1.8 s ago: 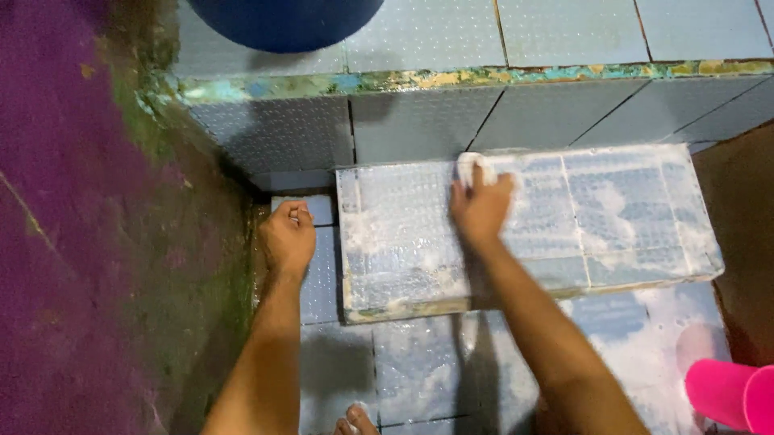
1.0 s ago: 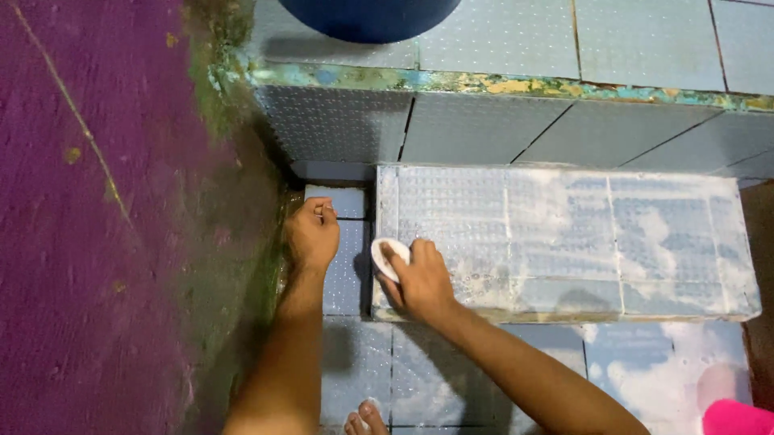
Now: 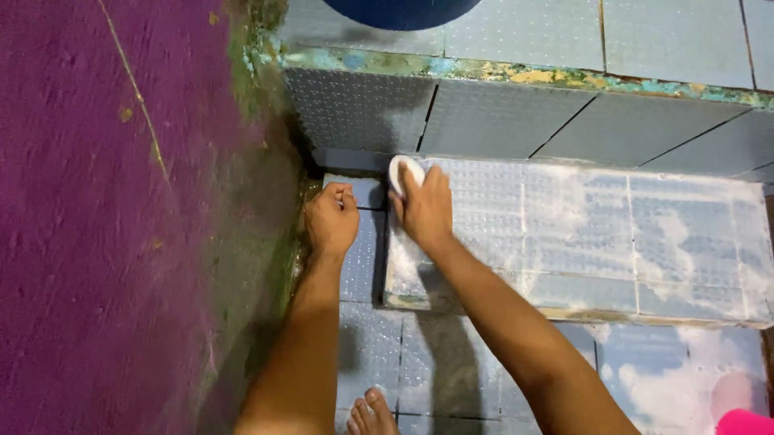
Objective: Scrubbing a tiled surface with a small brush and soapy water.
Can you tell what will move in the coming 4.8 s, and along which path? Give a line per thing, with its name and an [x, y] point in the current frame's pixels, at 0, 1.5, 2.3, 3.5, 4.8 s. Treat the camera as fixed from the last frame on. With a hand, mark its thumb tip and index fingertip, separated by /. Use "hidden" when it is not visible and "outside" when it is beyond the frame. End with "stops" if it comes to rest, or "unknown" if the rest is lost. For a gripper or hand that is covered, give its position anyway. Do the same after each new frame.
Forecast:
small white scrub brush: [406, 176] [463, 169] [543, 181] [477, 246] [432, 261]
left hand: [346, 194]/[351, 192] [356, 192]/[361, 192] [369, 188]/[374, 187] [460, 260]/[454, 241] [421, 271]/[419, 251]
right hand: [391, 194]/[402, 165] [461, 189]/[453, 163] [527, 199]/[539, 173] [478, 265]/[467, 242] [436, 267]/[430, 242]

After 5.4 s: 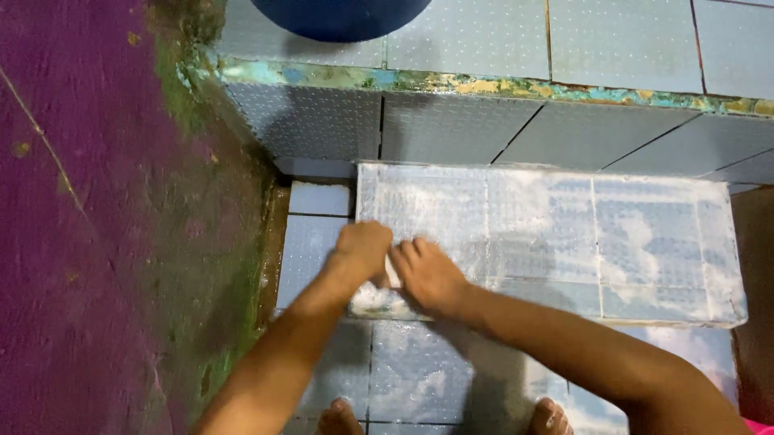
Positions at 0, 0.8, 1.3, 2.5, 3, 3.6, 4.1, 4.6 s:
small white scrub brush: [392, 268] [410, 264] [449, 273] [500, 248] [506, 198] [513, 209] [516, 189] [546, 267]
left hand: [383, 275]/[381, 254] [391, 238]/[393, 239] [427, 279]/[424, 276] [481, 245]/[478, 243] [495, 205]/[493, 189] [499, 220]/[493, 206] [512, 207]/[504, 180] [537, 285]/[526, 257]
right hand: [393, 285]/[389, 250] [408, 285]/[407, 259] [447, 292]/[442, 258] [495, 262]/[496, 229] [500, 213]/[513, 179] [508, 221]/[512, 190] [508, 205]/[514, 172] [540, 286]/[541, 251]

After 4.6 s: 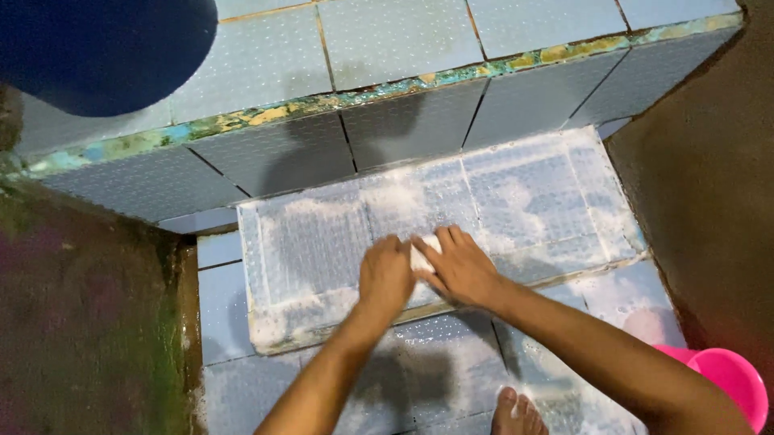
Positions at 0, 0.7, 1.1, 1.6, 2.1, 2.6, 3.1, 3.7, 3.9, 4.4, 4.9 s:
small white scrub brush: [423, 253] [405, 179] [453, 260] [432, 180] [489, 268] [455, 173] [514, 264] [484, 179] [524, 239] [505, 166] [543, 232]
left hand: [421, 272]/[407, 248] [408, 193]/[394, 176] [456, 277]/[439, 251] [441, 196]/[422, 176] [497, 285]/[474, 261] [463, 187]/[445, 169] [519, 284]/[493, 264] [490, 196]/[472, 177] [528, 258]/[506, 237] [509, 182]/[491, 169] [547, 250]/[523, 231]
right hand: [417, 273]/[414, 239] [406, 194]/[412, 167] [451, 276]/[457, 244] [434, 194]/[438, 169] [489, 287]/[487, 255] [456, 187]/[462, 163] [513, 282]/[514, 252] [486, 196]/[488, 165] [522, 256]/[522, 225] [502, 183]/[505, 155] [541, 248]/[541, 218]

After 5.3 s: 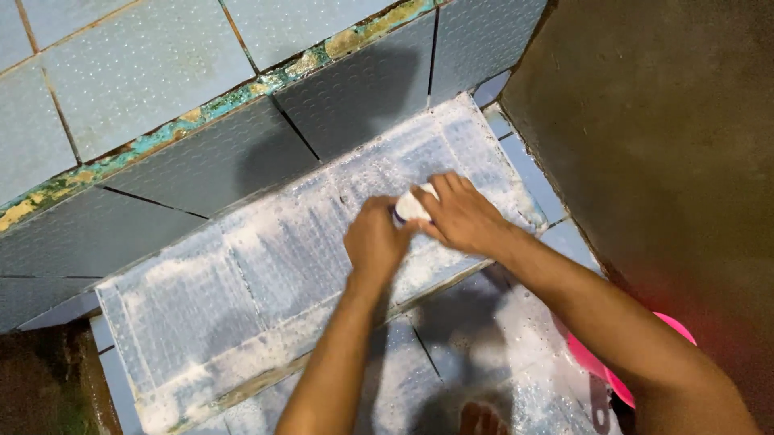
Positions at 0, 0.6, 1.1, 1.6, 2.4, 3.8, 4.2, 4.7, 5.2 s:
small white scrub brush: [415, 205] [421, 194] [434, 176] [441, 174] [442, 123] [469, 226] [370, 262] [463, 210] [303, 300]
left hand: [422, 223]/[398, 207] [426, 212]/[401, 197] [442, 194]/[417, 178] [444, 196]/[418, 177] [442, 139]/[420, 121] [467, 246]/[447, 224] [379, 289]/[350, 269] [464, 232]/[436, 215] [292, 315]/[283, 308]
right hand: [414, 222]/[415, 192] [422, 213]/[419, 177] [432, 192]/[437, 163] [439, 192]/[444, 159] [439, 142]/[444, 108] [463, 245]/[473, 214] [375, 282]/[366, 248] [466, 236]/[461, 197] [286, 339]/[296, 304]

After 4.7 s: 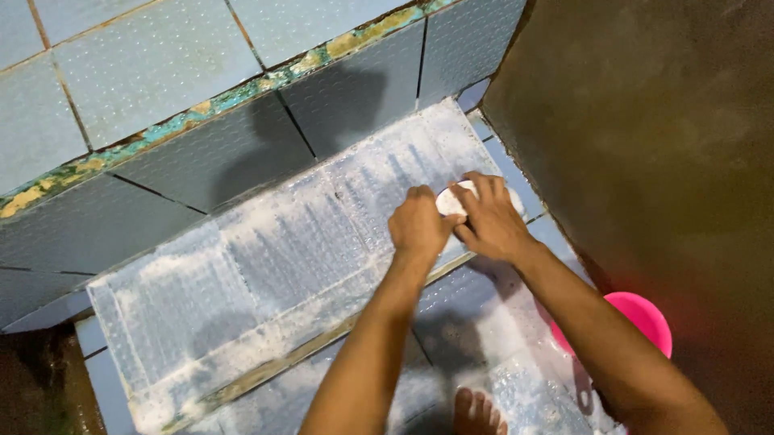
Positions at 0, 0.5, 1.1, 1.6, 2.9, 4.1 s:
small white scrub brush: [456, 201] [305, 288] [401, 249] [465, 216] [383, 287] [477, 242]
left hand: [458, 220]/[431, 205] [294, 304]/[284, 298] [389, 261]/[385, 260] [446, 224]/[438, 220] [384, 319]/[364, 316] [372, 293]/[363, 290]
right hand: [459, 225]/[454, 189] [290, 325]/[299, 292] [388, 279]/[393, 251] [461, 235]/[467, 211] [385, 313]/[371, 277] [452, 253]/[468, 224]

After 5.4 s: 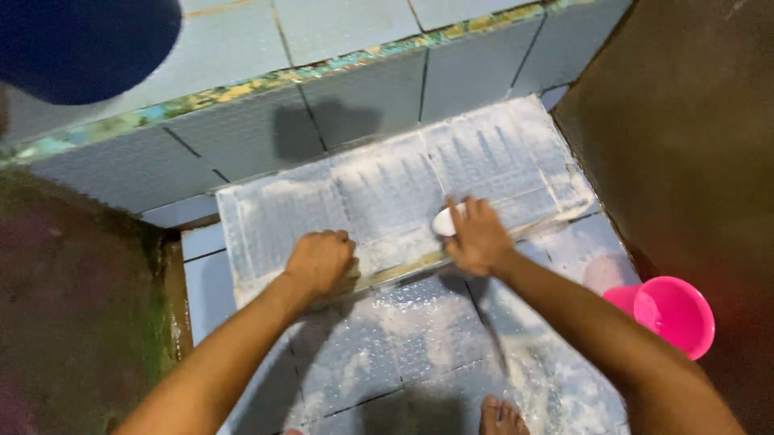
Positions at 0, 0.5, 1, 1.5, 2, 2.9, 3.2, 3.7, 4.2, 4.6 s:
small white scrub brush: [451, 221] [367, 251] [374, 247] [324, 263] [457, 228] [282, 276] [354, 255] [439, 237] [269, 290] [253, 285]
left hand: [349, 262]/[344, 255] [365, 259]/[354, 247] [366, 264]/[364, 241] [319, 282]/[316, 254] [448, 243]/[447, 216] [280, 299]/[272, 270] [351, 274]/[344, 246] [431, 256]/[430, 228] [266, 311]/[257, 286] [250, 308]/[242, 282]
right hand: [446, 242]/[448, 202] [361, 274]/[358, 234] [375, 267]/[373, 227] [326, 282]/[320, 242] [455, 248]/[454, 206] [285, 297]/[274, 256] [353, 275]/[347, 234] [436, 258]/[435, 216] [277, 308]/[260, 270] [253, 307]/[242, 266]

